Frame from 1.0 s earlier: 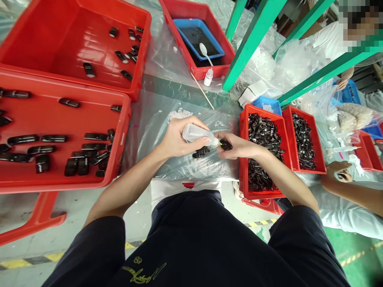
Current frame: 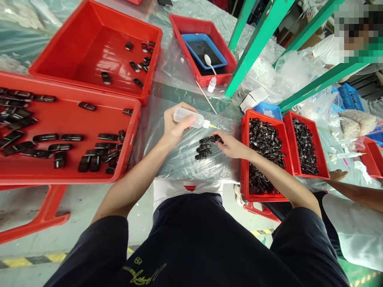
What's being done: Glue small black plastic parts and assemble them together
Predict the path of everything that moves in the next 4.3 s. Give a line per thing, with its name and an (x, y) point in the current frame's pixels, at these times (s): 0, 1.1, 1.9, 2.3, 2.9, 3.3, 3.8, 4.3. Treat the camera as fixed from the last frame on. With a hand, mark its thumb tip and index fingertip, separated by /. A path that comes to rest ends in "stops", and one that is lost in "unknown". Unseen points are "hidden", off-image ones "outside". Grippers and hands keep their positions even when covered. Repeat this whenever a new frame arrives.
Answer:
clear glue bottle with yellow nozzle: (190, 119) (180, 107) (183, 104) (200, 109) (195, 99) (195, 101) (198, 101) (198, 101)
handful of small black plastic parts: (218, 139) (224, 129) (236, 136) (232, 136) (219, 131) (210, 128) (232, 130) (227, 131)
left hand: (197, 117)/(197, 116) (177, 97)/(186, 109) (166, 83)/(186, 103) (207, 121)/(198, 110) (197, 104)/(194, 96) (195, 106)/(189, 91) (212, 137)/(212, 139) (216, 130)/(216, 130)
right hand: (215, 142)/(209, 138) (217, 134)/(218, 135) (227, 138)/(227, 138) (225, 137)/(224, 137) (206, 142)/(203, 136) (213, 130)/(210, 130) (234, 134)/(233, 133) (230, 134)/(228, 132)

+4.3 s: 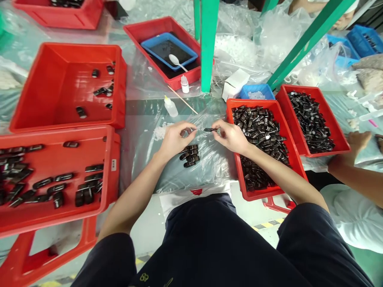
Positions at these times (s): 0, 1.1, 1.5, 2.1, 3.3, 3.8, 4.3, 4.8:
handful of small black plastic parts: (210, 129) (204, 133) (204, 134) (204, 137) (214, 145) (215, 145) (214, 147) (205, 146)
small black plastic part: (189, 145) (189, 145) (189, 145) hidden (199, 143) (198, 143) (198, 148) (198, 144)
left hand: (196, 132)/(198, 131) (201, 133)/(199, 131) (201, 134)/(201, 132) (202, 138)/(202, 136) (200, 145)/(199, 145) (197, 135)/(198, 136) (199, 142)/(199, 143) (194, 139)/(195, 142)
right hand: (214, 132)/(212, 130) (206, 137)/(208, 134) (207, 137)/(208, 135) (207, 138)/(207, 137) (205, 147)/(206, 140) (207, 144)/(207, 144) (207, 147)/(209, 145) (201, 146)/(202, 143)

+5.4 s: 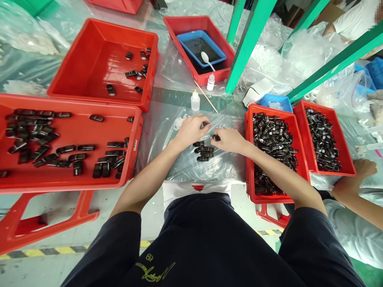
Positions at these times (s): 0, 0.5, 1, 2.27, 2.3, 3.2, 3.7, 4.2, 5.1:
handful of small black plastic parts: (217, 138) (237, 138) (235, 138) (233, 138) (233, 140) (237, 139) (242, 133) (241, 135) (239, 138)
small black plastic part: (221, 137) (230, 131) (228, 131) (229, 134) (229, 135) hidden hidden hidden hidden
small black plastic part: hidden hidden hidden hidden hidden (215, 134) (232, 126) (231, 126) (227, 133)
left hand: (209, 125)/(210, 127) (212, 137)/(214, 138) (224, 132)/(221, 130) (229, 138)/(223, 133) (229, 139)/(224, 133) (214, 136)/(214, 135) (222, 139)/(224, 140) (223, 133)/(223, 135) (227, 131)/(224, 132)
right hand: (212, 139)/(215, 141) (232, 125)/(233, 135) (231, 125)/(231, 133) (229, 127)/(230, 135) (228, 127)/(229, 136) (222, 137)/(227, 138) (231, 128)/(232, 133) (229, 129)/(230, 134) (226, 137)/(227, 141)

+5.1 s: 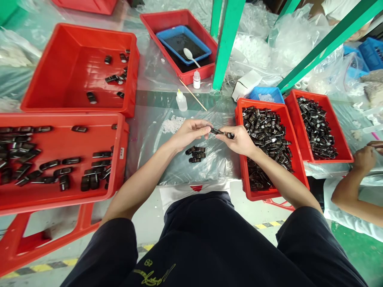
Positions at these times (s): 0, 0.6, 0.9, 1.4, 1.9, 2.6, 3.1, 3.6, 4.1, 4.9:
handful of small black plastic parts: (230, 136) (227, 134) (220, 143) (224, 142) (225, 136) (225, 138) (229, 134) stops
small black plastic part: (190, 150) (190, 150) (190, 150) (190, 150) (197, 135) (213, 132) (217, 127) (215, 129) stops
left hand: (214, 129)/(213, 131) (215, 127)/(210, 128) (219, 137)/(217, 137) (194, 147)/(190, 146) (202, 141)/(198, 139) (209, 129)/(208, 126) (206, 129)/(208, 126) (206, 124)/(202, 123) (214, 127)/(210, 128) (213, 128)/(212, 128)
right hand: (215, 136)/(218, 140) (210, 131)/(216, 138) (215, 119)/(215, 137) (213, 130)/(215, 136) (206, 133)/(214, 143) (213, 137)/(213, 138) (216, 131)/(217, 133) (214, 133)/(214, 134) stops

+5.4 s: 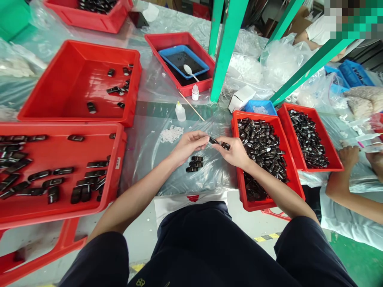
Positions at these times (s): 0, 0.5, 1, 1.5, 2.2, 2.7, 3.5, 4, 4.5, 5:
handful of small black plastic parts: (225, 145) (220, 154) (225, 151) (219, 151) (224, 145) (225, 144) (224, 146) (220, 155) (221, 155) (226, 151)
small black plastic part: (214, 140) (218, 149) hidden hidden hidden hidden hidden hidden hidden hidden
small black plastic part: (197, 159) (197, 158) (197, 158) (207, 146) (213, 141) (214, 139) (213, 142) (210, 135) (217, 150) hidden
left hand: (213, 139)/(209, 141) (216, 145)/(214, 145) (197, 159)/(196, 159) (208, 148)/(208, 147) (196, 128)/(197, 130) (210, 137)/(206, 139) (212, 140)/(208, 142) (212, 138)/(206, 137) (217, 145)/(216, 145) (199, 167)/(197, 166)
right hand: (212, 144)/(213, 146) (212, 131)/(209, 149) (212, 137)/(218, 146) (208, 151)/(208, 151) (211, 144)/(210, 145) (211, 144)/(210, 145) (209, 144)/(214, 151) (210, 133)/(207, 149) (211, 134)/(210, 148) (212, 140)/(220, 147)

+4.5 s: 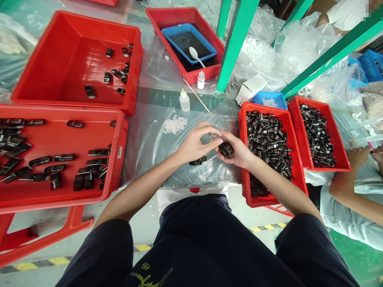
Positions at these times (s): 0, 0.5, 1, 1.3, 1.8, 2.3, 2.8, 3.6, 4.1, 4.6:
handful of small black plastic parts: (226, 149) (232, 145) (229, 141) (236, 134) (235, 135) (235, 136) (234, 137) (233, 139) (235, 135) (226, 147)
small black plastic part: (198, 156) (198, 154) (215, 137) (221, 129) (221, 129) (221, 129) (220, 130) (218, 134) (221, 130) (218, 132)
left hand: (223, 139)/(221, 138) (202, 161)/(201, 159) (216, 140)/(213, 136) (211, 135)/(215, 133) (211, 135)/(210, 135) (212, 129)/(212, 126) (212, 130)/(212, 128) (215, 133)/(213, 134) (218, 133)/(217, 131) (218, 132)/(214, 133)
right hand: (217, 127)/(215, 142) (219, 133)/(226, 141) (217, 141)/(216, 140) (221, 132)/(221, 133) (220, 133)/(220, 135) (221, 133)/(221, 135) (220, 134)/(220, 136) (218, 137)/(217, 137) (219, 133)/(220, 136) (219, 124)/(216, 139)

